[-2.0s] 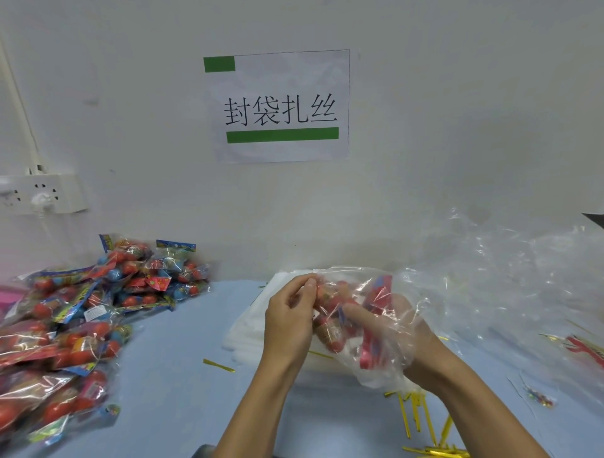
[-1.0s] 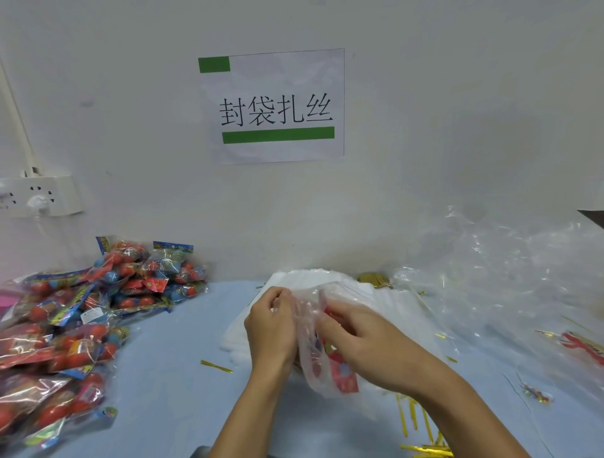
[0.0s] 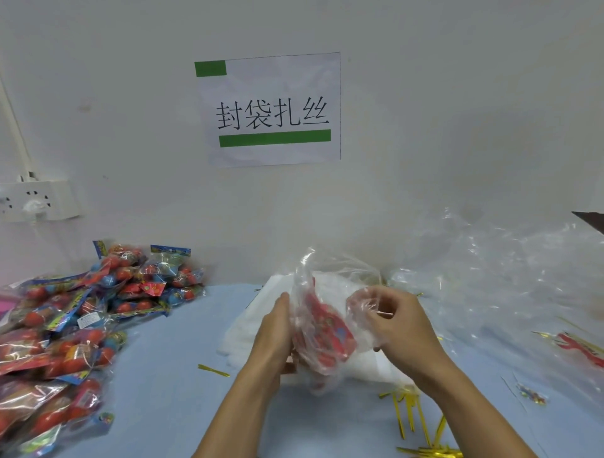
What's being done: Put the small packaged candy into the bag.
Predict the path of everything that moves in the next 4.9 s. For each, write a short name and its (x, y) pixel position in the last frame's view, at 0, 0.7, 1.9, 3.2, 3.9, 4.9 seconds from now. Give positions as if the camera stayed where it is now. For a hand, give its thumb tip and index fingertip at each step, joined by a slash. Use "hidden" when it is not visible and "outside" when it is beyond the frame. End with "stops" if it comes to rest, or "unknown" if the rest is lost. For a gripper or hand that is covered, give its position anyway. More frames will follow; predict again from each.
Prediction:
clear plastic bag: (328, 321) (312, 347) (305, 314) (316, 338) (330, 343) (344, 337)
candy packets with red headers: (321, 335) (310, 375) (290, 338) (314, 374) (325, 376) (331, 371)
left hand: (289, 291)/(315, 309) (263, 263)/(285, 286) (274, 294)/(281, 289) (277, 300)/(281, 293) (253, 307)/(273, 290) (202, 282)/(191, 249)
right hand: (354, 305)/(344, 307) (337, 314)/(338, 331) (360, 326)/(352, 312) (357, 304)/(352, 287) (380, 300)/(356, 281) (419, 306)/(394, 287)

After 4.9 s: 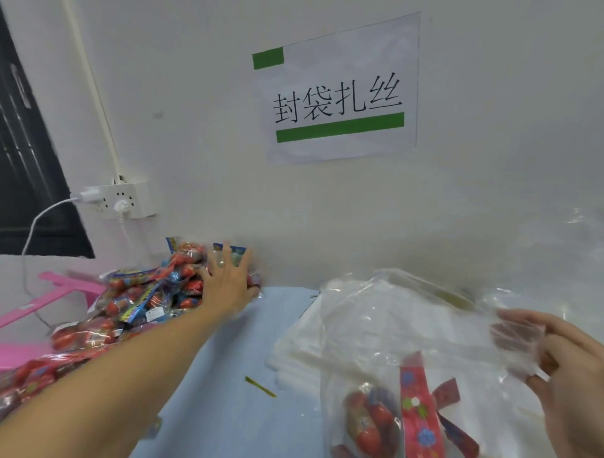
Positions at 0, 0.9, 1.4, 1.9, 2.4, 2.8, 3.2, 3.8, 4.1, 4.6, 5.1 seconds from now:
clear plastic bag: (415, 378) hidden hidden outside stops
candy packets with red headers: (396, 420) hidden hidden outside stops
bunch of candy packets with blue headers: (229, 264) hidden hidden hidden (263, 308) (281, 331) (337, 369) (381, 369) (382, 375) (326, 401) (330, 401)

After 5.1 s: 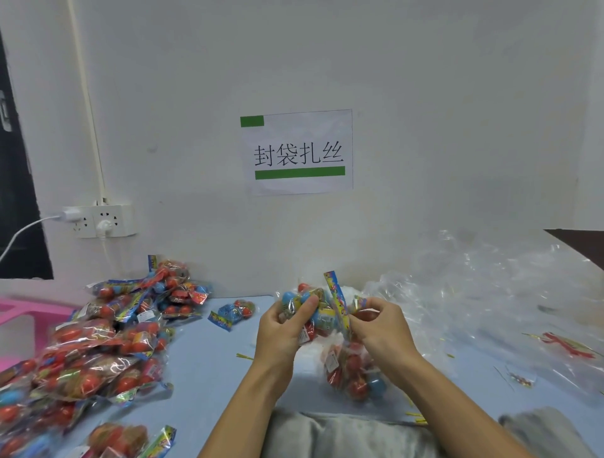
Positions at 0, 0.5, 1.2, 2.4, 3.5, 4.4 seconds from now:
left hand: (318, 299)/(315, 296) (320, 307)/(323, 305) (318, 304)/(308, 297) (327, 313)/(309, 303) (319, 300)/(307, 296) (316, 292)/(304, 285)
right hand: (339, 316)/(344, 316) (356, 297)/(351, 305) (341, 293)/(328, 305) (338, 304)/(333, 310) (355, 300)/(339, 312) (338, 285)/(327, 297)

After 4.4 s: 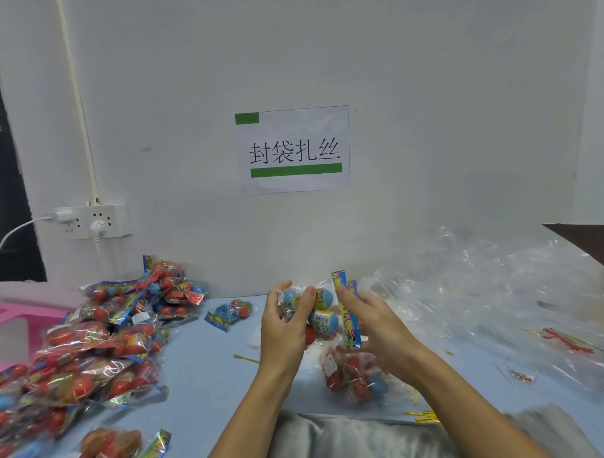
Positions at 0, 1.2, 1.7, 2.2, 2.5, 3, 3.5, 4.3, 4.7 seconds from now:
clear plastic bag: (366, 357) (366, 357) (384, 345) (380, 353) (381, 355) (384, 349) (385, 347) (381, 352) (377, 360)
candy packets with red headers: (354, 374) (354, 374) (373, 368) (374, 371) (374, 373) (380, 370) (380, 371) (375, 370) (369, 380)
bunch of candy packets with blue headers: (321, 313) (447, 234) (420, 262) (399, 276) (395, 294) (400, 283) (401, 284) (389, 294) (392, 310)
left hand: (313, 290)/(301, 284) (388, 280)/(370, 266) (351, 284)/(358, 304) (372, 289)/(376, 283) (366, 296)/(385, 277) (370, 285)/(348, 270) (370, 292)/(356, 280) (373, 276)/(375, 278) (391, 277)/(395, 277)
right hand: (335, 283)/(324, 296) (441, 231)/(441, 224) (410, 260)/(410, 251) (388, 274)/(398, 277) (373, 293)/(389, 304) (389, 275)/(396, 284) (390, 275)/(395, 280) (368, 288)/(380, 304) (372, 294)/(386, 313)

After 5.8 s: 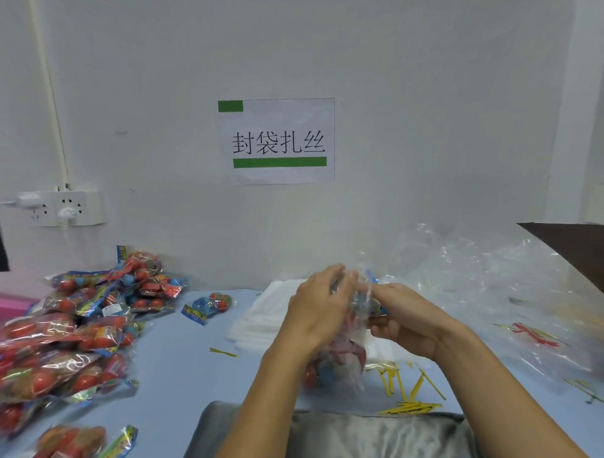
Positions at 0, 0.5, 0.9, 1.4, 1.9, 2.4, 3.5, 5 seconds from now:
clear plastic bag: (344, 340) (347, 352) (330, 342) (339, 340) (337, 347) (329, 343) (335, 347) (341, 346)
candy packets with red headers: (335, 366) (342, 379) (328, 366) (336, 359) (332, 365) (322, 369) (330, 370) (337, 368)
bunch of candy packets with blue headers: (361, 304) (314, 319) (335, 314) (346, 302) (340, 311) (333, 319) (345, 321) (343, 320)
left hand: (356, 269)/(349, 262) (396, 285)/(406, 282) (285, 279)/(298, 279) (296, 309)/(304, 328) (372, 272)/(382, 273) (312, 255)/(328, 263) (343, 281)/(350, 283) (314, 291)/(308, 307)
right hand: (349, 288)/(344, 302) (353, 309)/(340, 316) (345, 298)/(341, 316) (356, 284)/(352, 298) (349, 321)/(337, 324) (326, 321)/(337, 335) (344, 317)/(346, 330) (340, 305)/(352, 306)

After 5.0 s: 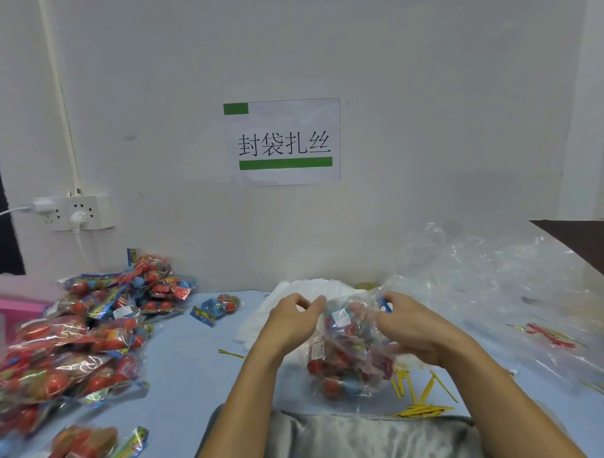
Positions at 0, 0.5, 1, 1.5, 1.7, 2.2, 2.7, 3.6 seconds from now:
clear plastic bag: (349, 348) (350, 348) (344, 355) (337, 344) (337, 346) (316, 331) (303, 333) (328, 341)
candy packets with red headers: (345, 370) (342, 373) (333, 379) (328, 374) (325, 382) (317, 369) (300, 372) (334, 375)
bunch of candy packets with blue headers: (351, 321) (359, 324) (350, 341) (337, 339) (330, 346) (307, 327) (301, 328) (311, 342)
left hand: (321, 292)/(315, 309) (328, 289)/(330, 310) (376, 301)/(372, 306) (352, 267)/(348, 297) (353, 271)/(353, 293) (271, 247)/(284, 260) (259, 260)/(277, 273) (273, 274)/(292, 283)
right hand: (348, 306)/(359, 307) (338, 313)/(353, 308) (347, 329)/(346, 321) (333, 309)/(340, 336) (336, 328)/(336, 345) (347, 253)/(318, 246) (326, 328)/(319, 322) (342, 328)/(354, 326)

